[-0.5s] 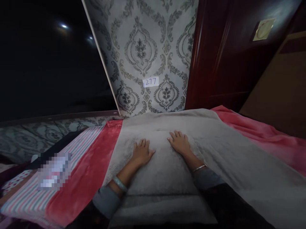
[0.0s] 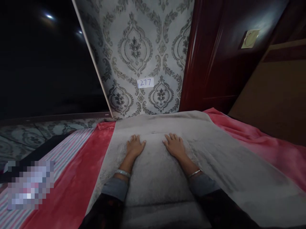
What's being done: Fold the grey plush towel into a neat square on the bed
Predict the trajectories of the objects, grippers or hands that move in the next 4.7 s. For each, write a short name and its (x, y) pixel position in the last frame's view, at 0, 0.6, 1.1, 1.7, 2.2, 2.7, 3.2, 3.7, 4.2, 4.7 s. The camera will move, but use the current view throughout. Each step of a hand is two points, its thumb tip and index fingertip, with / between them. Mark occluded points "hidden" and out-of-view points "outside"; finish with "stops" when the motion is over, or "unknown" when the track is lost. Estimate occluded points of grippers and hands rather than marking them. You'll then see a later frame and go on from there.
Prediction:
left hand: (144, 141)/(138, 136) (143, 141)/(139, 137) (134, 153)/(132, 146) (131, 152)/(129, 155) (130, 151)/(127, 146) (128, 149)/(129, 140) (134, 150)/(132, 142) (148, 149)/(146, 141) (149, 148)/(145, 140) (147, 148)/(143, 140)
right hand: (164, 141)/(166, 136) (176, 145)/(177, 138) (186, 151)/(187, 144) (186, 151)/(189, 150) (186, 151)/(189, 150) (184, 143)/(183, 140) (180, 143)/(181, 134) (166, 142)/(167, 136) (166, 141)/(169, 135) (169, 139)/(172, 134)

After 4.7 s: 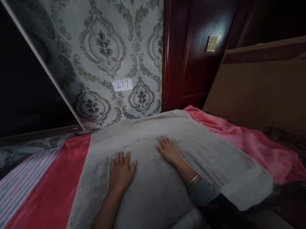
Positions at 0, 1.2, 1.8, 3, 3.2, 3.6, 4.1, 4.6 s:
left hand: (134, 162)/(128, 153) (134, 161)/(129, 152) (135, 161)/(130, 152) (123, 195)/(118, 179) (138, 199)/(132, 180) (141, 210)/(134, 187) (121, 198)/(116, 181) (127, 163)/(122, 154)
right hand: (156, 146)/(158, 139) (170, 146)/(171, 147) (156, 156)/(156, 145) (157, 158)/(157, 147) (158, 166)/(157, 153) (159, 178)/(157, 162) (163, 172)/(161, 158) (153, 157)/(153, 147)

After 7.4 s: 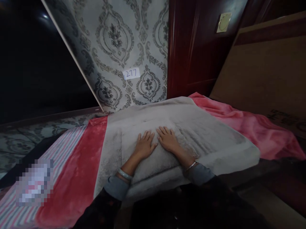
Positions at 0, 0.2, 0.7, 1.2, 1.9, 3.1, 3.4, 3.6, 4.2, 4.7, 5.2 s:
folded grey plush towel: (151, 148) (151, 148) (151, 148) (150, 147) (152, 142) (165, 143) stops
left hand: (156, 144)/(154, 134) (144, 143)/(140, 134) (125, 148)/(122, 140) (124, 140)/(120, 137) (126, 131)/(122, 130) (155, 149)/(151, 139) (154, 148)/(151, 138) (154, 148)/(151, 138) (154, 148)/(151, 138) (153, 148)/(151, 139) (151, 147)/(150, 139)

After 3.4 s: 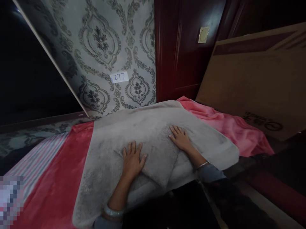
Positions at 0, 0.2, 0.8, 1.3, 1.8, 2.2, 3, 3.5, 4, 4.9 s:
folded grey plush towel: (153, 150) (153, 150) (153, 150) (153, 150) (153, 150) (153, 150) (151, 144) (132, 160) (137, 162) (137, 162)
left hand: (144, 155)/(141, 144) (144, 154)/(141, 144) (144, 154)/(141, 144) (143, 154)/(141, 144) (141, 154)/(141, 145) (138, 164)/(134, 153) (132, 153)/(124, 148) (102, 164)/(100, 153) (129, 154)/(124, 144) (143, 140)/(140, 133)
right hand: (170, 135)/(170, 127) (168, 136)/(168, 129) (164, 137)/(163, 129) (158, 147)/(156, 137) (162, 192)/(150, 169) (174, 183)/(151, 169) (163, 172)/(146, 161) (148, 162)/(142, 153) (144, 141)/(143, 133) (146, 134)/(142, 129)

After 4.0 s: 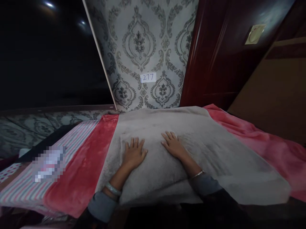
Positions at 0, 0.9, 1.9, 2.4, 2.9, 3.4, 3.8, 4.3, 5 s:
folded grey plush towel: (153, 161) (153, 161) (149, 157) (152, 159) (158, 149) (170, 149) (171, 155) (170, 152) (170, 152)
left hand: (145, 149)/(143, 139) (161, 140)/(159, 132) (124, 151)/(119, 143) (127, 148)/(126, 150) (131, 132)/(126, 130) (153, 112)/(151, 109) (169, 129)/(167, 124) (170, 133)/(168, 127) (170, 133)/(168, 127)
right hand: (162, 141)/(162, 133) (164, 134)/(161, 129) (171, 133)/(171, 128) (171, 135)/(172, 137) (183, 131)/(181, 129) (196, 159)/(193, 157) (187, 164)/(184, 164) (195, 173)/(193, 184) (173, 163)/(172, 150)

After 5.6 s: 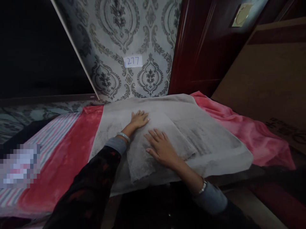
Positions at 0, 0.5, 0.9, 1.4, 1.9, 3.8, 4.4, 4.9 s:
folded grey plush towel: (157, 141) (157, 141) (157, 141) (157, 141) (153, 141) (149, 143) (209, 150) hidden
left hand: (149, 119)/(148, 115) (147, 121)/(146, 116) (158, 125)/(157, 118) (157, 125)/(157, 119) (132, 130)/(131, 123) unknown
right hand: (147, 151)/(144, 138) (153, 176)/(148, 157) (167, 133)/(167, 123) (178, 149)/(176, 139) (182, 144)/(182, 135) (168, 127)/(163, 124) (220, 156)/(208, 137) unknown

